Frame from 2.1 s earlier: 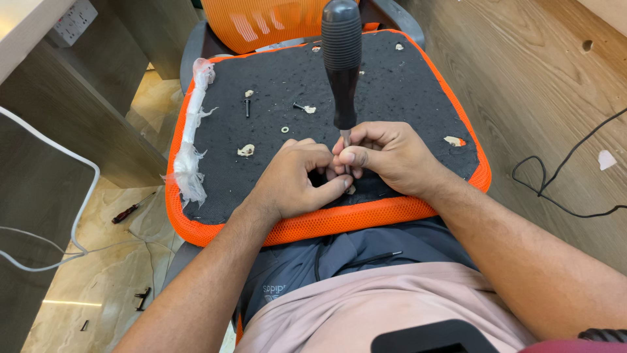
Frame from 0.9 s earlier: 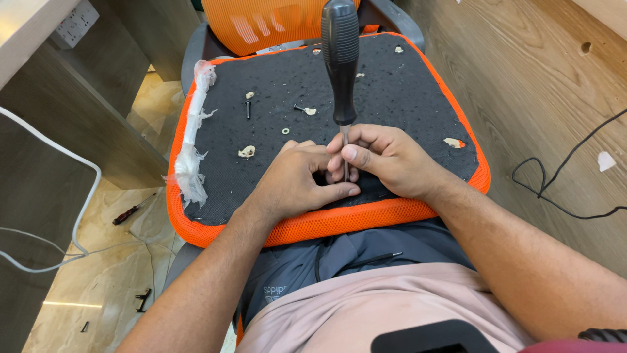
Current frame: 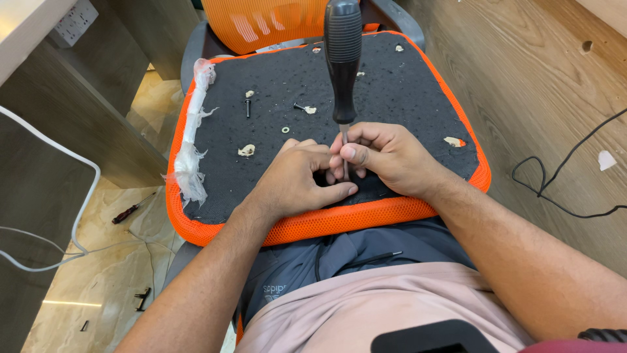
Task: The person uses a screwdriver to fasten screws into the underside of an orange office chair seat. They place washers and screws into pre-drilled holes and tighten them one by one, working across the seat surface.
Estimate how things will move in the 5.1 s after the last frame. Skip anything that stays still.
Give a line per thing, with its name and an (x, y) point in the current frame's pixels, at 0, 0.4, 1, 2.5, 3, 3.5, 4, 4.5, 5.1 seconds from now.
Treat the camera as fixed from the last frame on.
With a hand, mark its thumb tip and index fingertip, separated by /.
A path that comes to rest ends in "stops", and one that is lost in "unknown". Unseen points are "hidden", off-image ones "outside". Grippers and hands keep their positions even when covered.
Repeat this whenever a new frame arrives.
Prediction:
left hand: (350, 195)/(340, 183) (322, 157)/(326, 161) stops

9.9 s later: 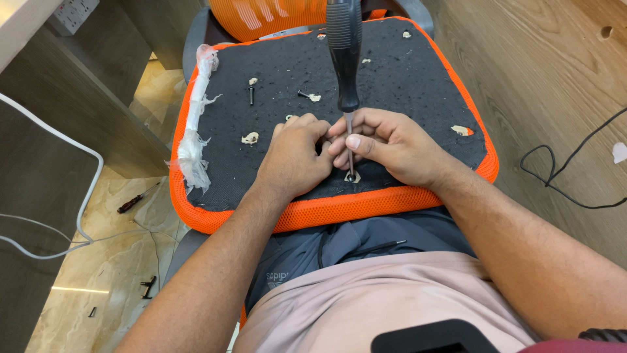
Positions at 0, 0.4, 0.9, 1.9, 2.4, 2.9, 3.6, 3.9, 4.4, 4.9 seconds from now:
black-handled screwdriver: (348, 89) (350, 88) (350, 92) (346, 91) (349, 92) (349, 93) (346, 90) (357, 83) (367, 81) (369, 83)
left hand: (336, 147)/(329, 147) (333, 147)/(331, 146) (332, 145)/(334, 147) (336, 151)/(332, 147) (333, 146)/(333, 146) (336, 150)/(333, 146) (335, 150)/(331, 147) (332, 148)/(335, 149) (366, 188)/(343, 171) (362, 185)/(343, 174)
right hand: (353, 141)/(338, 135) (347, 141)/(337, 135) (345, 145)/(343, 140) (349, 142)/(336, 143) (349, 144)/(339, 142) (345, 147)/(337, 145) (350, 137)/(337, 142) (353, 131)/(345, 136) (358, 127)/(351, 126) (359, 129)/(355, 132)

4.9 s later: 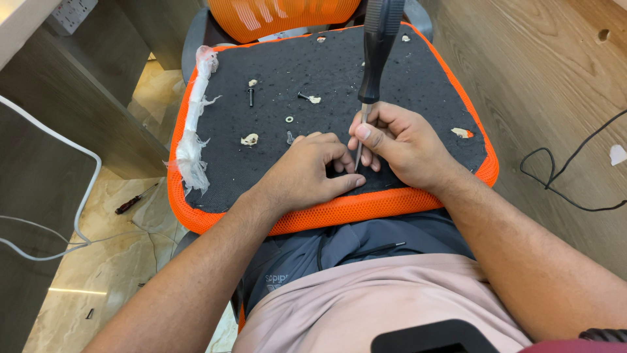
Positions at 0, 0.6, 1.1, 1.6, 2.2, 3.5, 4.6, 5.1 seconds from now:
black-handled screwdriver: (370, 84) (365, 90) (359, 92) (371, 91) (367, 90) (367, 94) (372, 96) (368, 90)
right hand: (360, 129)/(356, 132) (355, 138)/(351, 140) (354, 141)/(351, 145) (356, 137)/(353, 140) (356, 136)/(351, 141) (354, 141)/(354, 141) (353, 145)/(355, 143) (357, 134)/(353, 139)

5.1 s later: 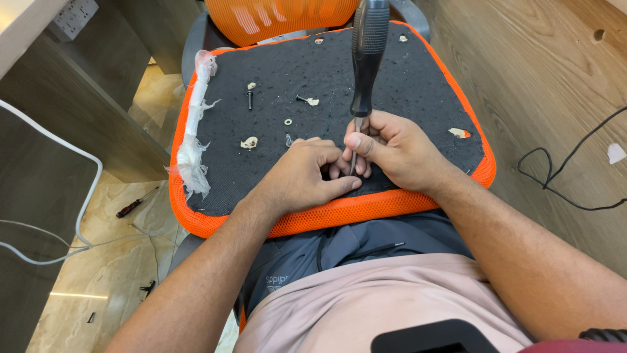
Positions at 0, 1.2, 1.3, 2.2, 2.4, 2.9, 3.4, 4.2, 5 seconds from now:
black-handled screwdriver: (362, 94) (359, 96) (354, 96) (357, 94) (355, 98) (356, 98) (347, 101) (357, 98) (359, 98)
left hand: (357, 186)/(337, 180) (358, 185)/(344, 175) (358, 185)/(349, 175) (354, 185)/(343, 175) (354, 185)/(343, 175) (357, 186)/(343, 174) (354, 185)/(336, 183) stops
right hand: (352, 137)/(349, 142) (351, 145)/(342, 149) (351, 146)/(342, 152) (354, 143)/(341, 143) (351, 147)/(343, 151) (351, 148)/(346, 151) (364, 97)/(335, 81) (359, 110)/(338, 107) (355, 113)/(340, 97)

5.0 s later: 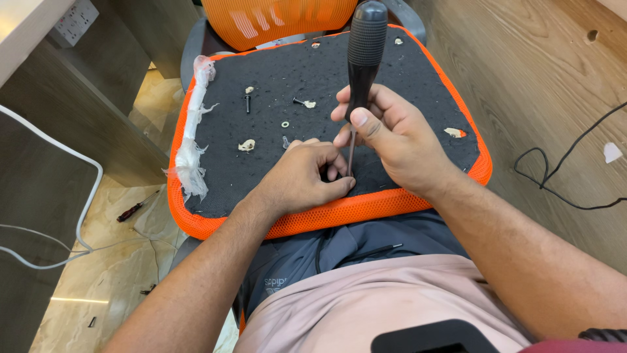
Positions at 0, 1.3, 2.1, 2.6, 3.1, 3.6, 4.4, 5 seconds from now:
black-handled screwdriver: (359, 98) (372, 99) (390, 94) (385, 104) (386, 104) (375, 109) (356, 119) (339, 134)
orange-edged chair seat: (328, 127) (328, 127) (328, 127) (328, 127) (328, 127) (332, 131) (358, 139) (353, 137)
black screw: hidden (343, 177) (312, 150) (300, 139) (302, 140) (306, 137) (330, 144) hidden
left hand: (350, 186)/(336, 180) (346, 183)/(334, 178) (334, 156)/(328, 144) (298, 147)/(296, 140) (308, 146)/(307, 136) (304, 140)/(302, 138) (331, 149)/(327, 141) (322, 148)/(319, 143)
right hand: (355, 113)/(339, 97) (356, 122)/(358, 101) (385, 95)/(378, 88) (382, 100)/(374, 97) (382, 100)/(373, 98) (369, 101)/(364, 109) (337, 125)/(341, 124) (327, 148)/(330, 137)

